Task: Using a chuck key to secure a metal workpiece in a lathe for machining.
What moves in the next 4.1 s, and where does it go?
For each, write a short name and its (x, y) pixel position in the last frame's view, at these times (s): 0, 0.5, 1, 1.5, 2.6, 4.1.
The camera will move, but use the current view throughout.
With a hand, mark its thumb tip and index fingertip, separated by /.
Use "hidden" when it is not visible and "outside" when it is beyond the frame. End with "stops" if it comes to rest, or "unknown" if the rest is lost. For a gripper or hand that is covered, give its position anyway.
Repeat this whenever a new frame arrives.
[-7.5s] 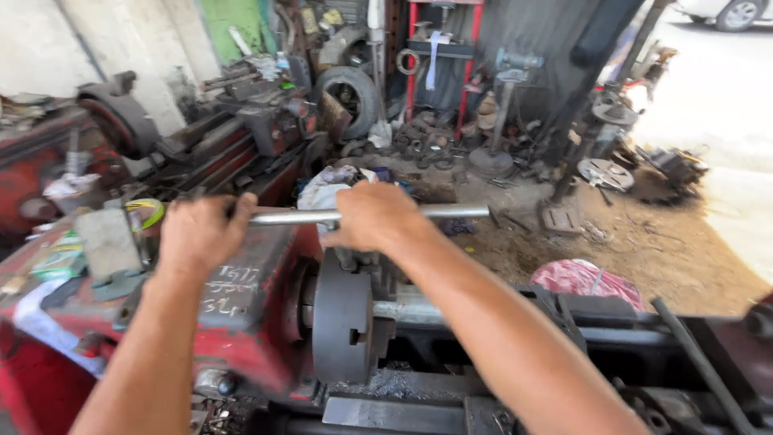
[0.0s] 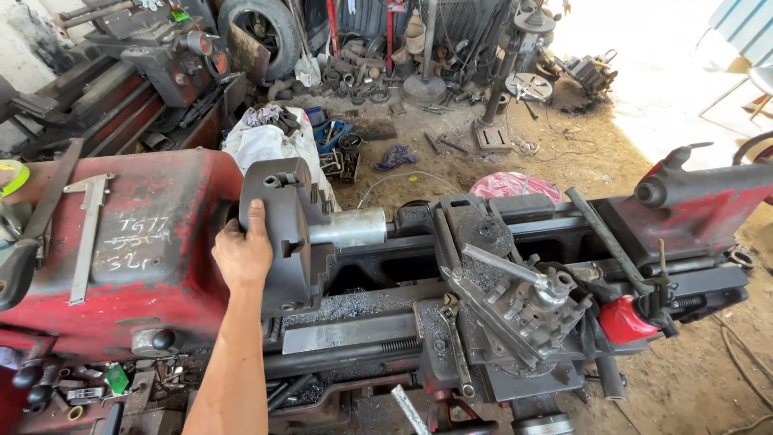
steel T-handle chuck key: hidden hidden hidden (261, 178) (296, 201) (233, 187)
round dark grey lathe chuck: (285, 236) (284, 231) (282, 233) (269, 252) (278, 248) (258, 250)
left hand: (256, 202)/(255, 235) (252, 216)/(253, 252) (261, 288)/(268, 290) (254, 263)/(262, 280) (243, 184)/(253, 208) (160, 143)/(142, 141)

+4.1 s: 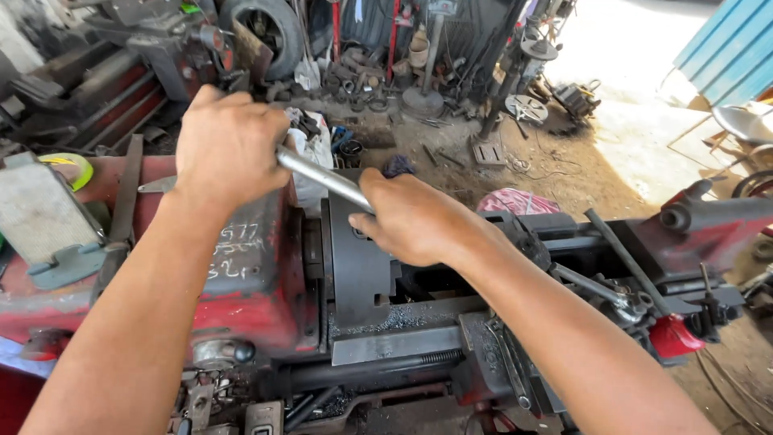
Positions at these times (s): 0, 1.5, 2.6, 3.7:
steel T-handle chuck key: (360, 198) (356, 154) (465, 188) (354, 146)
left hand: (284, 151)/(269, 148) (259, 149)/(240, 147) (325, 203)/(301, 206) (243, 169)/(224, 168)
right hand: (352, 227)/(370, 215) (454, 153)/(473, 157) (433, 204)/(460, 211) (441, 163)/(458, 155)

